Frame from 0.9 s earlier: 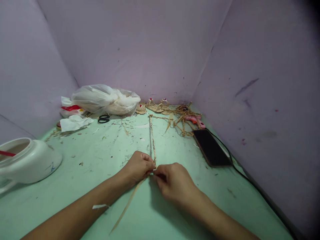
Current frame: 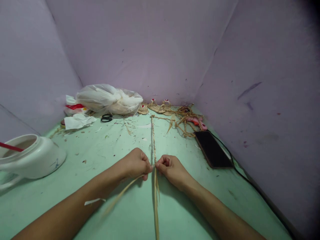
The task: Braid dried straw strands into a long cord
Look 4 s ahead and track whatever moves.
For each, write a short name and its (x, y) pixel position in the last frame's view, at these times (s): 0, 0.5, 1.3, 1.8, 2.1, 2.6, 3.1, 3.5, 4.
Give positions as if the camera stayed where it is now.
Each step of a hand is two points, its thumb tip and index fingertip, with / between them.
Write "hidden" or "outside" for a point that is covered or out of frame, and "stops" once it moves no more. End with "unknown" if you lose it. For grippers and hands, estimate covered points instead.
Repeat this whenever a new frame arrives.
left hand: (150, 171)/(151, 175) (159, 193)/(163, 188) (153, 170)/(150, 172) (155, 171)/(154, 174) (156, 171)/(154, 174) (152, 169)/(149, 174) (161, 183)/(160, 187) (155, 169)/(156, 174) (155, 173)/(152, 177)
right hand: (156, 165)/(159, 168) (156, 165)/(158, 166) (161, 167)/(160, 170) (159, 179)/(156, 184) (161, 163)/(161, 167) (157, 168)/(161, 168) (157, 168)/(160, 168) (155, 169)/(158, 167) (161, 172)/(161, 175)

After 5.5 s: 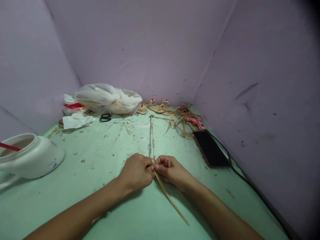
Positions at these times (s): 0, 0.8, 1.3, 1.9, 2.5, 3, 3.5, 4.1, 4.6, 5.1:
loose dried straw strip: (169, 126) (169, 126) (169, 126) (169, 126) (169, 126) (170, 113) (171, 101) (114, 166) (123, 159) (142, 168)
left hand: (151, 168)/(151, 178) (152, 172)/(151, 175) (155, 171)/(153, 175) (148, 171)/(146, 177) (169, 116)/(168, 117) unknown
right hand: (153, 168)/(157, 168) (158, 178)/(157, 185) (160, 162)/(160, 168) (155, 169)/(156, 171) (155, 168)/(153, 169) (150, 167)/(152, 168) (154, 169)/(153, 167) (153, 164)/(155, 170) (154, 160)/(155, 165) (154, 162)/(154, 166)

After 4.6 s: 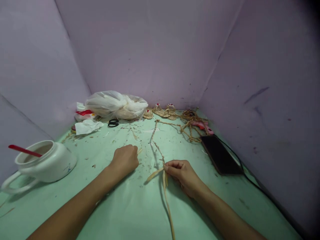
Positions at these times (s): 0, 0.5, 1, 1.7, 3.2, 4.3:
loose dried straw strip: (131, 163) (149, 174) (139, 181) (140, 186) (144, 206) (159, 211)
left hand: (135, 156)/(134, 157) (147, 173)/(152, 174) (152, 175)/(157, 174) (152, 179)/(158, 181) (160, 174)/(153, 175) (164, 176)/(158, 178)
right hand: (162, 167)/(164, 171) (163, 169)/(163, 172) (162, 171)/(162, 174) (162, 172)/(165, 174) (159, 173)/(163, 176) (163, 172)/(165, 175)

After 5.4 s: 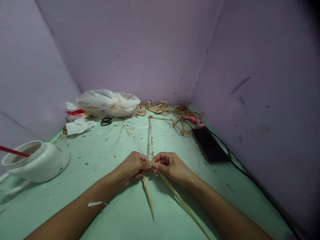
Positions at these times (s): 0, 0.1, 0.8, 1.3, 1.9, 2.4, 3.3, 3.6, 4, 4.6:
braided straw cord: (153, 152) (153, 152) (153, 154) (152, 154) (150, 155) (149, 155) (152, 156) (152, 157) stops
left hand: (155, 164)/(152, 172) (155, 163)/(153, 171) (151, 172)/(151, 176) (153, 170)/(152, 176) (148, 173)/(144, 184) (150, 165)/(149, 169) (148, 174)/(146, 179) (150, 176)/(148, 181) (153, 175)/(150, 181) (154, 176)/(151, 182)
right hand: (152, 167)/(154, 165) (153, 167)/(154, 165) (155, 179)/(155, 185) (155, 162)/(155, 169) (148, 168)/(152, 173) (148, 165)/(152, 172) (156, 175)/(157, 182) (155, 188)/(155, 194) (166, 193)/(168, 204) (172, 203)/(174, 217)

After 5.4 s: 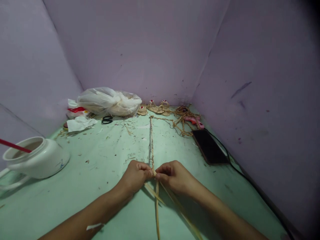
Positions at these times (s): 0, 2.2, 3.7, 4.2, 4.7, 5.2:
braided straw cord: (153, 159) (162, 144) (133, 110) (138, 127) (133, 117) (134, 119)
right hand: (156, 175)/(155, 181) (151, 117)/(152, 120) (157, 100)/(156, 103) (143, 121)/(139, 123) (138, 110)/(135, 110) (136, 109)/(138, 113)

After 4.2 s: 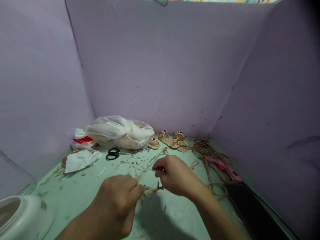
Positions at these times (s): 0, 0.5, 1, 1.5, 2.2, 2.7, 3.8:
braided straw cord: (154, 190) (148, 171) (148, 171) (148, 174) (148, 170) (162, 159) (163, 160)
left hand: (135, 199)/(138, 207) (139, 185)/(142, 194) (142, 186)/(140, 192) (140, 178)/(136, 184) (146, 172)/(143, 177) (162, 159)/(161, 158) (164, 160)/(163, 159)
right hand: (161, 174)/(154, 179) (155, 158)/(151, 159) (151, 154)/(152, 158) (148, 173)/(148, 179) (153, 168)/(152, 168) (164, 154)/(167, 155) (169, 159)/(165, 156)

